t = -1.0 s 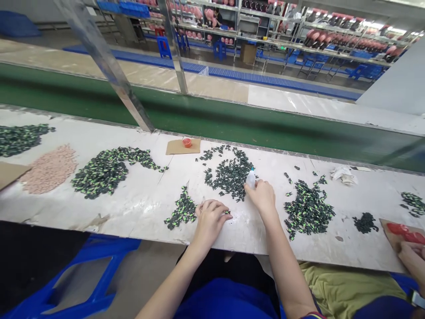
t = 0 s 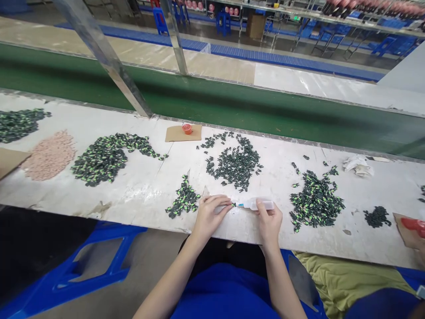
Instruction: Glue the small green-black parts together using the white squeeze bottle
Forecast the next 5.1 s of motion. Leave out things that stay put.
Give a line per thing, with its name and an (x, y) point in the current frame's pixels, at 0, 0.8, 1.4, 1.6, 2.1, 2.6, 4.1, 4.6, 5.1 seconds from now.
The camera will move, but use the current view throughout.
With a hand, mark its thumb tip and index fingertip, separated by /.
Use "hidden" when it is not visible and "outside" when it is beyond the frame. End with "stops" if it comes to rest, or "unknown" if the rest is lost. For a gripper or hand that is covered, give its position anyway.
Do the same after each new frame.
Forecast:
white squeeze bottle with blue tip: (257, 205) (255, 203) (256, 204) (255, 204) (276, 200) (270, 188) stops
small green-black part: (234, 205) (234, 204) (234, 205) (234, 205) (234, 205) (234, 205) (241, 211) (244, 214) (246, 216)
left hand: (231, 205)/(231, 204) (231, 204)/(231, 205) (231, 205)/(231, 205) (231, 204)/(231, 205) (231, 205)/(231, 204) (231, 206)/(231, 204) (234, 211)/(241, 211) (235, 212)/(243, 214) (238, 211)/(246, 217)
right hand: (258, 199)/(256, 205) (256, 198)/(255, 204) (258, 198)/(256, 204) (256, 198)/(255, 205) (275, 198)/(278, 201) (260, 187)/(284, 183) (243, 211)/(239, 211) (248, 217)/(243, 217) (247, 219)/(244, 218)

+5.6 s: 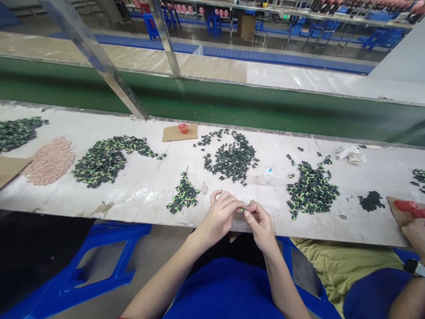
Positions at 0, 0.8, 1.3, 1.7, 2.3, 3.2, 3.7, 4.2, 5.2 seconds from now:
white squeeze bottle with blue tip: (266, 176) (266, 176) (266, 176) (271, 175) (266, 197) (253, 198) (253, 198) (253, 199) (267, 178)
left hand: (234, 206)/(246, 209) (236, 206)/(246, 208) (194, 189)/(203, 191) (222, 194)/(229, 194) (228, 204)/(230, 192) (227, 202)/(228, 194) (227, 202)/(228, 197) stops
right hand: (245, 210)/(245, 215) (243, 210)/(243, 213) (270, 190)/(283, 183) (263, 181)/(270, 181) (279, 190)/(267, 194) (252, 192)/(254, 200) (252, 192)/(254, 200) (252, 192)/(255, 201) (260, 185)/(261, 181)

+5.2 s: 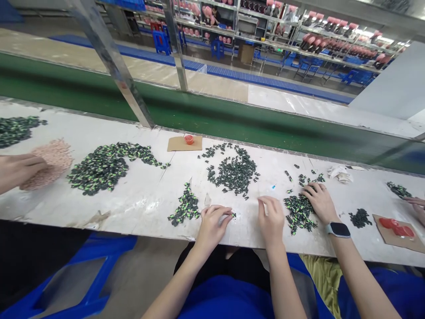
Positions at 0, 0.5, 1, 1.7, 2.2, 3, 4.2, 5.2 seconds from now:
white squeeze bottle with blue tip: (268, 192) (268, 192) (268, 192) (268, 192) (268, 192) (268, 192) (256, 218) (253, 218)
small green-black part: (234, 215) (234, 215) (239, 214) (240, 216) (242, 225) hidden hidden hidden
left hand: (230, 216)/(232, 212) (230, 215)/(234, 213) (233, 213)/(237, 213) (232, 214)/(239, 215) (233, 220)/(242, 223) (199, 200)/(194, 200) (228, 219)/(226, 219) (229, 219)/(226, 219)
right hand: (262, 199)/(262, 195) (249, 203)/(243, 204) (248, 211)/(248, 206) (241, 218)/(239, 216) (243, 228)/(243, 224) (294, 209)/(298, 206) (253, 212)/(253, 220) (252, 212)/(249, 217)

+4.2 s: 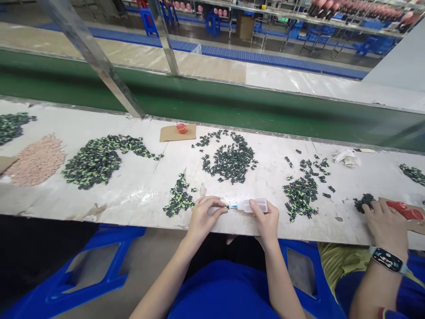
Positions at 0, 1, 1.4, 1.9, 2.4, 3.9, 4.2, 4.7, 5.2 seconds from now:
white squeeze bottle with blue tip: (252, 206) (249, 206) (249, 205) (250, 206) (271, 187) (279, 186) stops
left hand: (225, 208)/(223, 208) (226, 208)/(222, 208) (226, 208)/(222, 209) (226, 208)/(223, 208) (224, 202)/(224, 202) (224, 210)/(226, 205) (224, 207)/(229, 207) (225, 210)/(232, 210) (226, 210)/(234, 212)
right hand: (250, 201)/(250, 208) (248, 200)/(246, 206) (248, 200)/(247, 205) (248, 200)/(248, 208) (263, 190)/(278, 190) (246, 197)/(244, 198) (241, 207)/(241, 207) (234, 213)/(231, 212) (235, 215)/(232, 213)

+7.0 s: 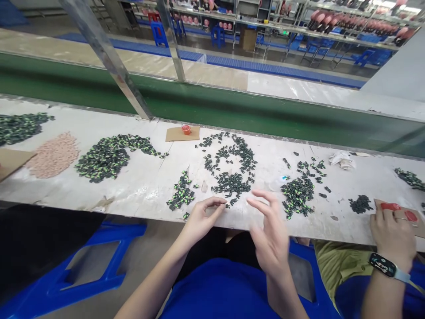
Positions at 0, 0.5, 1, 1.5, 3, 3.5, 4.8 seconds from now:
white squeeze bottle with blue tip: (275, 183) (275, 183) (275, 183) (275, 183) (254, 204) (244, 203) (243, 203)
small green-black part: (227, 206) (229, 205) (231, 205) (238, 208) hidden hidden hidden

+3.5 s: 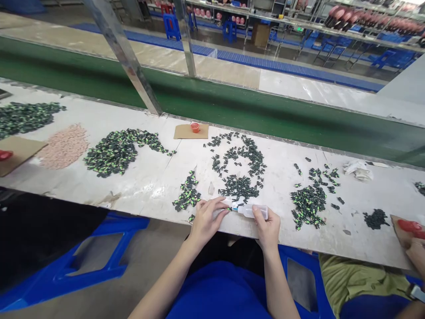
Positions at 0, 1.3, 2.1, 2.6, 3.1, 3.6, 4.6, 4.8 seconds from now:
white squeeze bottle with blue tip: (253, 212) (252, 212) (257, 211) (278, 197) (273, 188) stops
small green-black part: (230, 208) (230, 209) (230, 208) (230, 208) (230, 209) (230, 203) (243, 207) (245, 211)
left hand: (226, 209)/(226, 200) (226, 208)/(226, 202) (226, 209)/(225, 202) (226, 209)/(227, 204) (226, 209)/(229, 208) (225, 205)/(229, 202) (236, 207)/(245, 207) (239, 209)/(249, 210)
right hand: (254, 206)/(253, 217) (255, 206)/(253, 217) (264, 206)/(261, 216) (269, 193)/(284, 192) (261, 201)/(264, 199) (247, 203)/(243, 206) (246, 211)/(246, 213) (249, 212)/(250, 213)

